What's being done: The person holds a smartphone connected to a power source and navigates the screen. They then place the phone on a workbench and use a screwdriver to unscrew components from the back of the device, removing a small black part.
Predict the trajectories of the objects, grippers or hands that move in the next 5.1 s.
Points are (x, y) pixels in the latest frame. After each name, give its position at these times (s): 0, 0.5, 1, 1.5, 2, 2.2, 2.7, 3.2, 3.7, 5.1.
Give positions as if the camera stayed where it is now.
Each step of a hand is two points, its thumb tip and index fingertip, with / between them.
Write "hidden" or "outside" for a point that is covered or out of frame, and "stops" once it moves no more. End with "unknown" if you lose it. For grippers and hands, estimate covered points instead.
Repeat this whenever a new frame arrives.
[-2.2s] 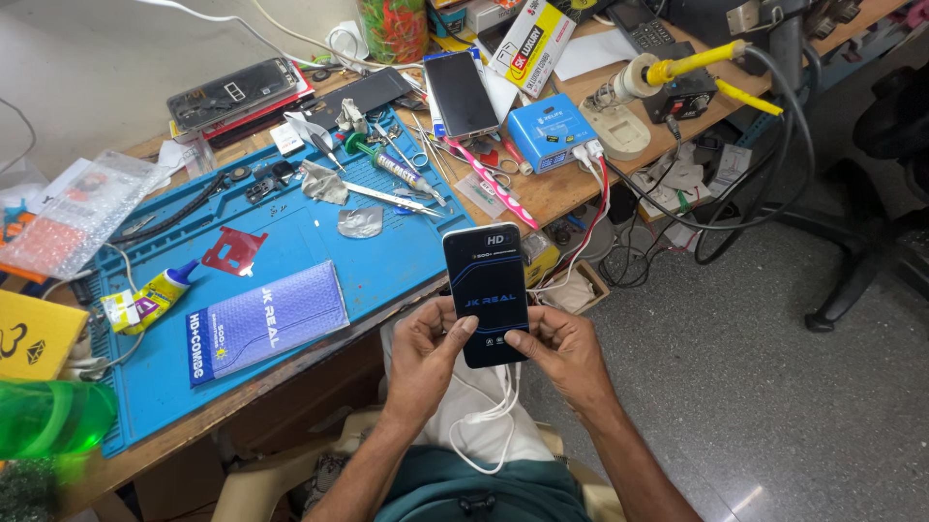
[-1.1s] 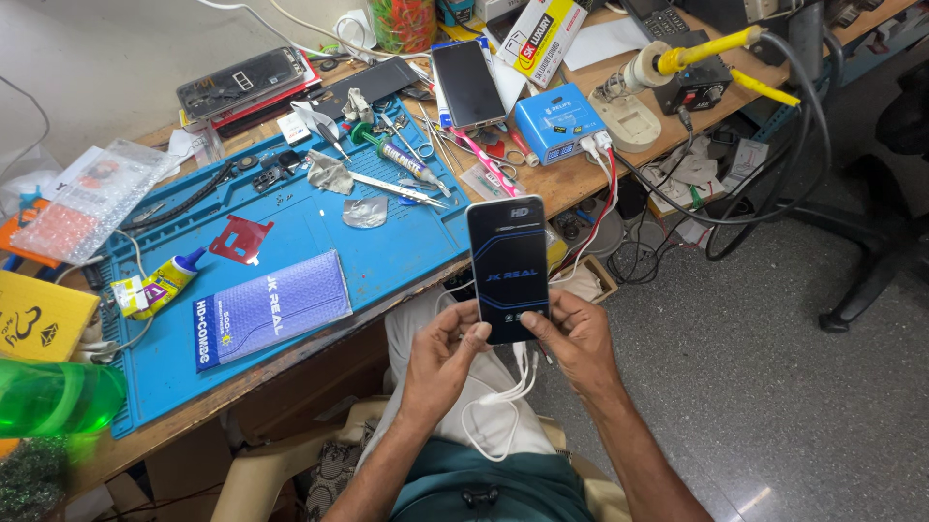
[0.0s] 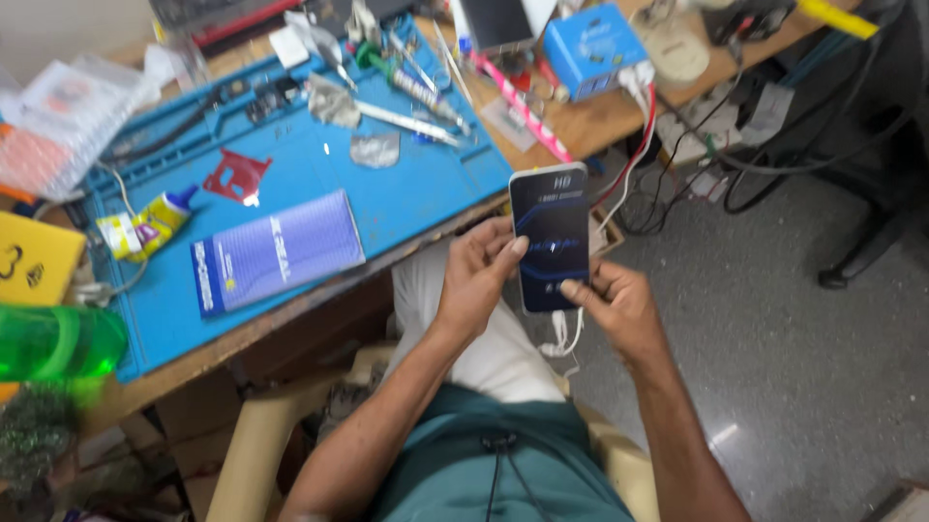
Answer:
smartphone with open back: (552, 238) (554, 265) (554, 273) (561, 286) (556, 287) (555, 288) (550, 286) (550, 285) (550, 283) (551, 296)
white multi-head charging cable: (560, 345) (559, 354) (560, 352) (582, 378) (575, 367) (578, 368) (566, 353) (571, 346) (577, 362) (591, 395)
left hand: (524, 245)/(530, 224) (532, 240)/(536, 218) (532, 239)/(537, 221) (542, 243)/(547, 214) (550, 249)/(548, 231) (549, 251)/(547, 233) (536, 247)/(544, 237) (534, 251)/(540, 242) (523, 244)/(531, 234) (542, 253)/(551, 248)
right hand: (566, 288)/(560, 272) (566, 263)/(564, 242) (573, 266)/(579, 237) (572, 267)/(582, 252) (561, 256)/(572, 246) (560, 257)/(572, 250) (565, 261)/(575, 254) (556, 263)/(568, 252) (549, 272)/(561, 255) (547, 276)/(554, 273)

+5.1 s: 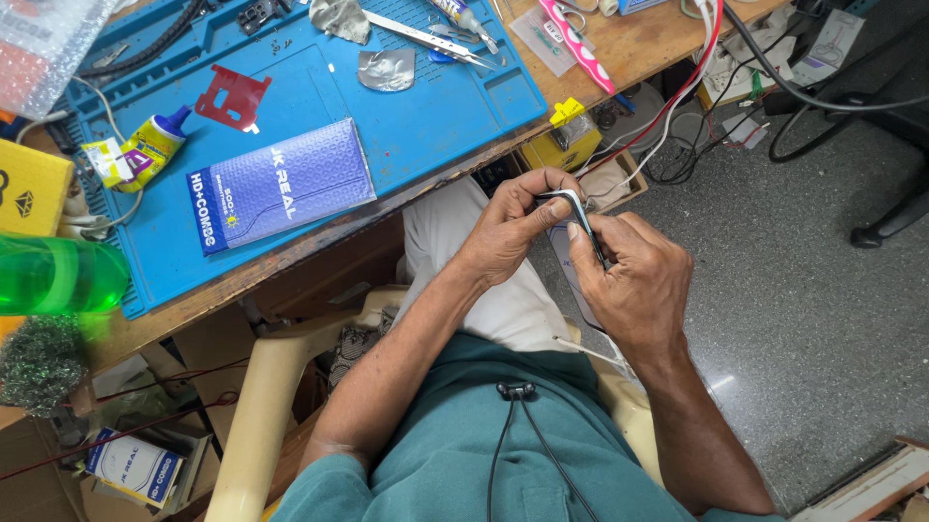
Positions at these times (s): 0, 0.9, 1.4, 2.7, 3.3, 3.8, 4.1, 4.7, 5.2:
smartphone with open back: (575, 254) (588, 231) (590, 247) (584, 243) (582, 244) (582, 244) (583, 235) (616, 189) (622, 178)
white multi-head charging cable: (613, 362) (565, 267) (564, 296) (557, 300) (564, 300) (586, 302) (583, 300) (592, 329) (610, 333)
left hand: (569, 205)/(579, 199) (567, 228)/(573, 205) (570, 224)/(583, 207) (562, 214)/(578, 200) (554, 209)/(570, 197) (543, 204)/(563, 191) (558, 212)/(569, 194) (552, 169)/(580, 169) (595, 238)/(595, 268)
right hand: (573, 232)/(581, 228) (616, 229)/(620, 215) (622, 216)/(627, 206) (618, 206)/(623, 191) (609, 211)/(614, 191) (610, 220)/(613, 209) (612, 210)/(617, 201) (629, 239)/(625, 229) (645, 222)/(626, 220)

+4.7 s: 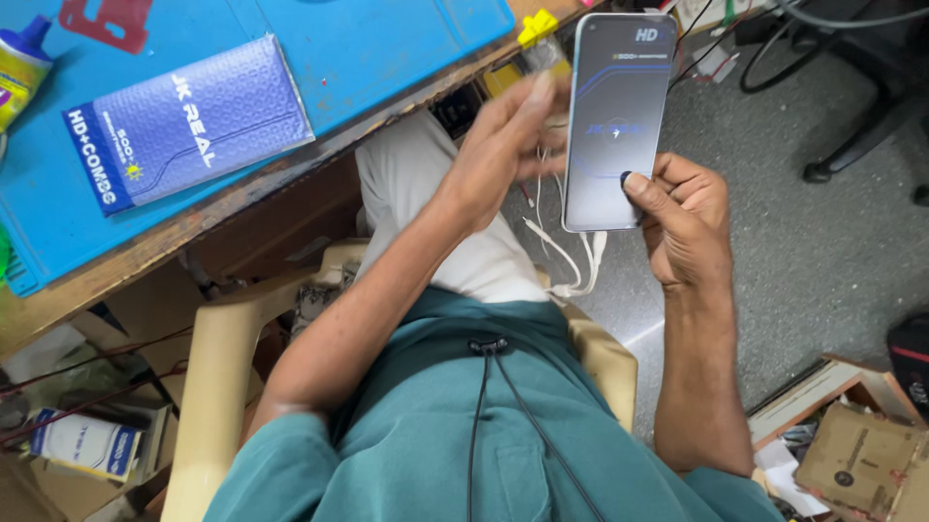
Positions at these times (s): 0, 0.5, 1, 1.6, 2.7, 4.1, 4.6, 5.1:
smartphone with open back: (618, 123) (629, 108) (620, 107) (611, 110) (544, 176) (535, 208) stops
white multi-head charging cable: (584, 283) (605, 288) (592, 273) (583, 276) (570, 284) (573, 318) stops
left hand: (549, 96)/(581, 97) (599, 181)/(595, 216) (582, 166)/(586, 174) (569, 172)/(574, 175) (543, 138)/(550, 100) (521, 158)/(534, 157) stops
right hand: (630, 182)/(626, 171) (649, 162)/(626, 160) (639, 152)/(632, 143) (614, 190)/(611, 150) (559, 198)/(565, 191) (530, 197)/(541, 190) (526, 198)/(538, 178) (532, 188)/(543, 182)

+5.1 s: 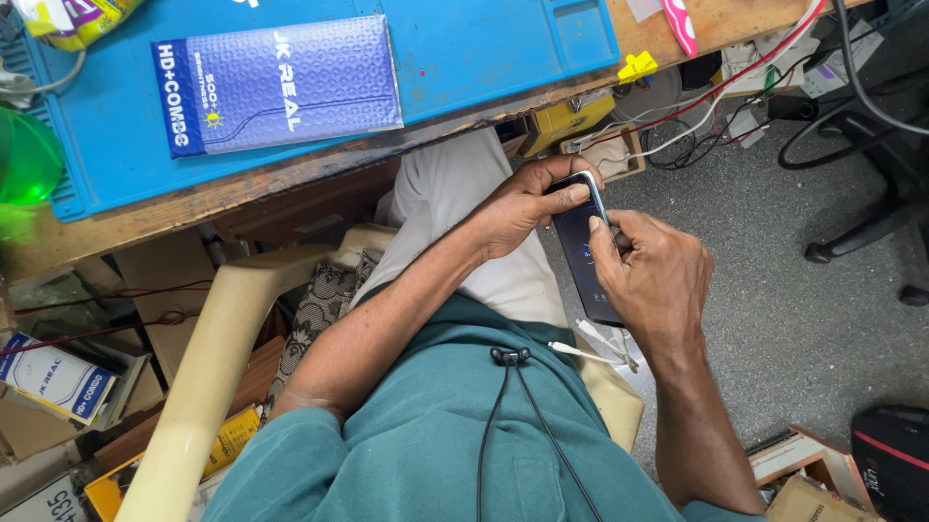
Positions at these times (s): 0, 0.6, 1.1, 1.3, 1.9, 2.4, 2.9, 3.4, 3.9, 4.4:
smartphone with open back: (586, 246) (586, 249) (586, 247) (583, 249) (585, 251) (596, 239) (617, 153) (618, 58) outside outside
white multi-head charging cable: (610, 352) (611, 351) (603, 344) (601, 341) (595, 321) (590, 321) (592, 290) (611, 249) (633, 234) (633, 234)
left hand: (590, 191)/(597, 194) (590, 192)/(597, 195) (588, 200)/(605, 194) (590, 204)/(600, 200) (593, 221)/(608, 200) (579, 211)/(590, 160) (593, 174)/(609, 149) (607, 132)/(617, 87) (164, 9)/outside (371, 103)/outside
right hand: (597, 224)/(606, 220) (596, 225)/(604, 222) (594, 237)/(607, 229) (594, 244)/(606, 235) (600, 246)/(612, 236) (616, 235)/(626, 221) (624, 223)/(627, 197) (633, 216)/(612, 216) (682, 212)/(696, 191) (436, 60)/outside

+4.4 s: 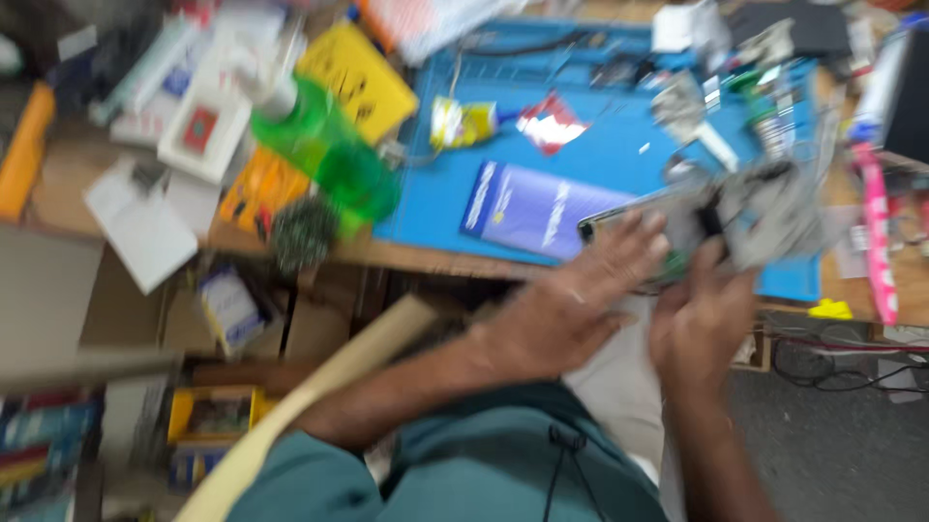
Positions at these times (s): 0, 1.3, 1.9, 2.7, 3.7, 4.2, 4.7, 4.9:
smartphone with open back: (700, 228) (514, 245) stops
small black camera cover: hidden hidden hidden (521, 214) (506, 181) (489, 181) (489, 208) (485, 200)
left hand: (616, 302)/(650, 241) (489, 266)/(480, 205) (461, 224)/(457, 189) (500, 204)/(513, 200) (489, 197)/(492, 205) (472, 195)/(479, 206) (474, 204)/(482, 199) (467, 198)/(476, 194)
right hand: (649, 277)/(675, 239) (589, 156)/(591, 148) (577, 131)/(583, 128) (533, 222)/(529, 196) (508, 214)/(515, 182) (530, 196)/(534, 171) (497, 212)/(488, 179) (488, 217)/(486, 181)

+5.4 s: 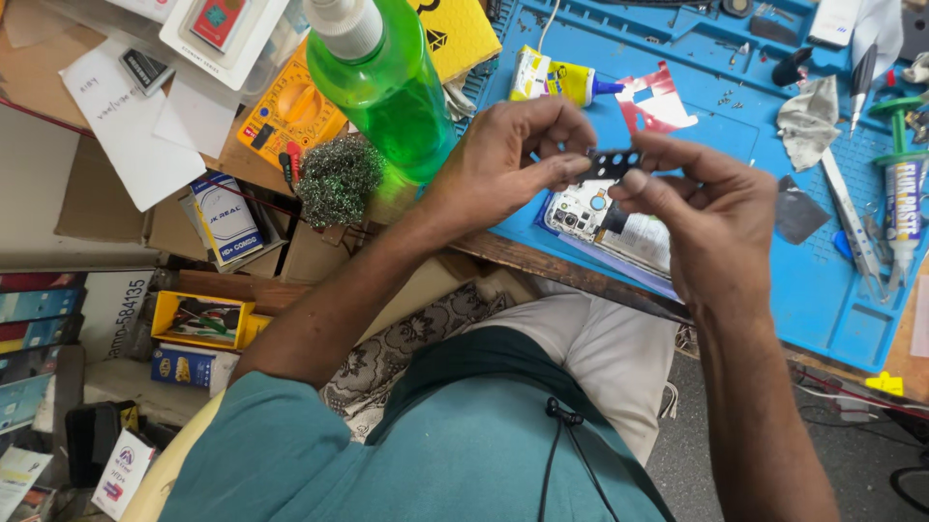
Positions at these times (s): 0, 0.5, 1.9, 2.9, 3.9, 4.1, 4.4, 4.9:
small black camera cover: (611, 164) (604, 169) (584, 214) (587, 213) (589, 232) stops
flux paste syringe with green plunger: (904, 196) (904, 196) (904, 196) (904, 196) (904, 196) (912, 197) outside outside
left hand: (583, 167)/(589, 145) (593, 202)/(576, 176) (561, 215)/(571, 195) (539, 262)/(580, 216) (567, 309)/(592, 242) stops
right hand: (629, 181)/(638, 140) (594, 204)/(616, 152) (606, 234)/(601, 207) (637, 275)/(643, 239) outside (900, 229)/outside (924, 194)/outside (918, 164)/outside

